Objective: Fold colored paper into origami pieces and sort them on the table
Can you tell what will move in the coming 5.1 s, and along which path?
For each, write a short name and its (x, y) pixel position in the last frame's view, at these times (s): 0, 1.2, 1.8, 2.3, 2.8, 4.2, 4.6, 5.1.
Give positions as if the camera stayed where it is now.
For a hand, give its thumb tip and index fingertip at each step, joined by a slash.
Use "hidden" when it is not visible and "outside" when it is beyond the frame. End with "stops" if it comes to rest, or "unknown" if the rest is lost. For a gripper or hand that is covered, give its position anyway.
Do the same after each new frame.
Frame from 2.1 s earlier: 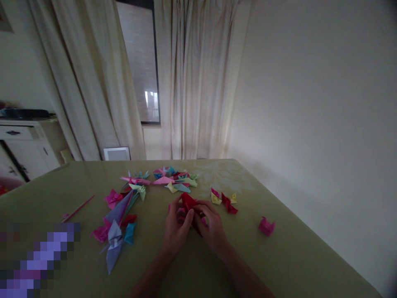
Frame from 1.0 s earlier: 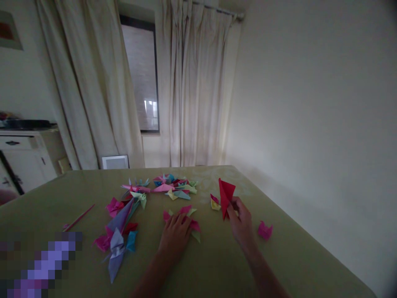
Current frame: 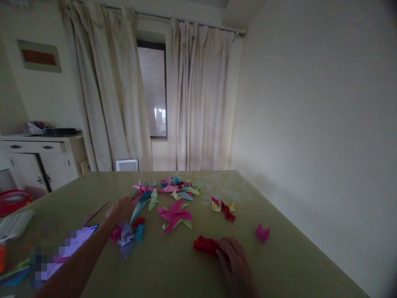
red paper airplane: (206, 245) (208, 244) (194, 218) (192, 214) (190, 216) (201, 225) (201, 225) (221, 264)
purple paper airplane: hidden (238, 257) (209, 199) (210, 211) (201, 224) (213, 242) (213, 240) (234, 275)
light teal paper airplane: (138, 210) (138, 210) (138, 210) (138, 210) (138, 210) (138, 210) (138, 210) (147, 207)
right hand: (219, 249)/(214, 243) (257, 252)/(254, 241) (216, 193)/(219, 194) (219, 200)/(220, 203) (208, 206)/(209, 209) (202, 208)/(205, 216) (202, 209)/(202, 214) (229, 239)/(230, 236)

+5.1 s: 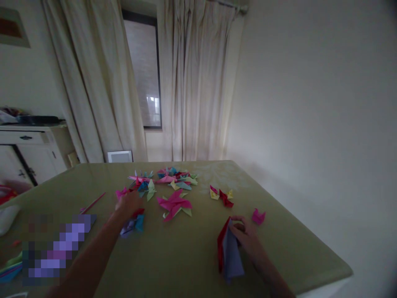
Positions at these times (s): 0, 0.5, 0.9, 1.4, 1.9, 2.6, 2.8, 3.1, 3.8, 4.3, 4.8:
red paper airplane: (221, 247) (202, 239) (199, 212) (205, 190) (202, 184) (213, 195) (216, 198) (222, 204) (201, 202) (207, 201) (207, 203)
purple paper airplane: (232, 255) (210, 249) (203, 224) (201, 196) (204, 193) (200, 187) (212, 197) (216, 202) (208, 195) (214, 198) (216, 196)
light teal paper airplane: (145, 198) (157, 194) (169, 189) (195, 182) (207, 206) (206, 196) (203, 196) (205, 196) (212, 201) (216, 203) (214, 205)
right hand: (228, 225)/(229, 222) (226, 235)/(228, 235) (217, 218)/(216, 217) (212, 196)/(212, 197) (218, 196)/(218, 199) (209, 207)/(213, 208) (201, 213)/(204, 208) (202, 213)/(206, 213) (201, 213)/(203, 212) (209, 206)/(210, 210) (212, 204)/(212, 206)

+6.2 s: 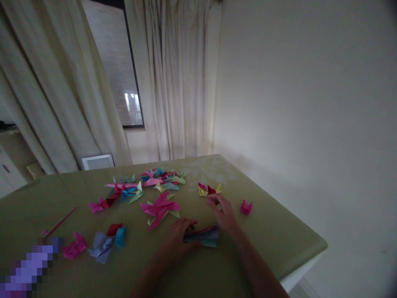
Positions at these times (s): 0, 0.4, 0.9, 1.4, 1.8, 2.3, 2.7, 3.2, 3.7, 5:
red paper airplane: (200, 231) (195, 233) (189, 235) stops
light teal paper airplane: (208, 243) (204, 247) (199, 245) stops
magenta paper crane: (246, 208) (246, 208) (251, 210) (258, 228) stops
lavender paper crane: (101, 247) (101, 247) (120, 246) (138, 245) outside (285, 216) (265, 217) (258, 215) stops
red and blue origami boats: (117, 234) (117, 234) (117, 234) (117, 234) (117, 234) (119, 237) (119, 233) (175, 236) (170, 224) (202, 192)
left hand: (199, 241)/(198, 224) (195, 240)/(194, 227) (122, 240)/(115, 226) (147, 250)/(145, 226) outside/(216, 250) (128, 230)/(126, 218) (124, 230)/(126, 221) (175, 221)/(181, 220) (173, 198)/(179, 208) (104, 226)/(107, 219)
right hand: (210, 199)/(208, 198) (250, 201)/(249, 196) (254, 209)/(252, 208) (264, 230)/(267, 221) (220, 293)/(214, 284) (304, 232)/(294, 229) (274, 225)/(272, 220) (210, 249)/(208, 228) (163, 233)/(162, 214) (204, 192)/(203, 188)

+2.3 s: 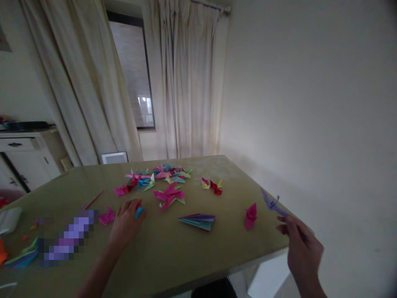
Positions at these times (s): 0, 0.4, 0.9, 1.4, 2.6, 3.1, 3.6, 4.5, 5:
lavender paper crane: (273, 204) (260, 209) (254, 207) stops
red and blue origami boats: (139, 212) (137, 211) (181, 212) (178, 204) (205, 185) stops
magenta paper crane: (107, 217) (107, 217) (107, 217) (107, 217) hidden (168, 194) (207, 202) (272, 215) (260, 206)
left hand: (145, 208)/(143, 200) (142, 209)/(142, 204) (182, 201)/(187, 202) (181, 186)/(185, 193) (125, 206)/(127, 202) (171, 201)/(175, 192) (212, 233)/(215, 218) (177, 193)/(179, 192) (156, 186)/(158, 186)
right hand: (286, 216)/(281, 216) (267, 215)/(266, 212) (208, 222)/(207, 208) (172, 210)/(172, 196) (206, 185)/(206, 181) (184, 218)/(184, 206) unknown

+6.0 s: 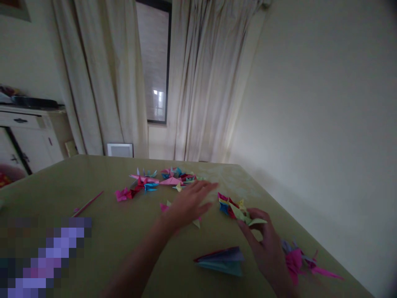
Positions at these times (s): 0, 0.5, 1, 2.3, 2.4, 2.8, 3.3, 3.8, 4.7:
light green paper crane: (247, 219) (268, 239) (271, 237) stops
blue paper crane: (151, 187) (154, 188) (198, 180) (265, 219) stops
pink paper airplane: (145, 180) (145, 180) (145, 180) (155, 181) (157, 179) (164, 169) (206, 175) (210, 173) (212, 188)
left hand: (207, 202)/(216, 184) (150, 193)/(154, 189) (192, 180)/(194, 179) (153, 184)/(155, 185) (158, 180)/(160, 181) (159, 171)/(161, 171) (203, 183)/(203, 180) (199, 178)/(199, 181) (206, 189)/(205, 200)
right hand: (241, 221)/(248, 213) (268, 240)/(273, 233) (202, 186)/(202, 175) (253, 201)/(255, 204) (238, 193)/(238, 193) (207, 182)/(205, 183) (212, 175)/(210, 170) (218, 173)/(219, 171) (215, 192)/(214, 196)

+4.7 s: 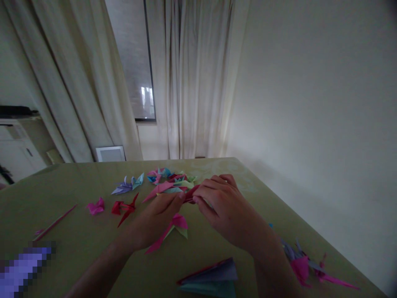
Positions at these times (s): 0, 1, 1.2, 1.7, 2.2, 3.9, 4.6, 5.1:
red paper airplane: (202, 271) (212, 262) (214, 260) (197, 214) (190, 215) hidden hidden hidden
purple paper airplane: (217, 273) (218, 264) (212, 229) (195, 208) (189, 208) (189, 206) hidden hidden
light teal paper airplane: (214, 289) (217, 285) (212, 247) (199, 230) (196, 231) (188, 197) (154, 264) (171, 287)
pink paper airplane: (191, 195) (204, 187) (204, 190) (194, 199) (185, 196) hidden (155, 268) (162, 287)
red paper crane: (125, 209) (125, 209) (125, 209) (125, 209) (125, 209) (125, 209) (126, 212) (137, 187)
left hand: (184, 196)/(186, 209) (200, 266)/(202, 263) (197, 232)/(200, 231) (180, 201)/(189, 194) (180, 194)/(187, 195) (184, 204)/(189, 201) (143, 196)/(138, 193) (150, 189)/(150, 183)
right hand: (194, 199)/(194, 204) (215, 188)/(210, 190) (216, 190)/(210, 192) (207, 196)/(202, 202) (195, 197)/(194, 202) (191, 201)/(188, 192) (172, 262)/(174, 268) (159, 239)/(164, 220)

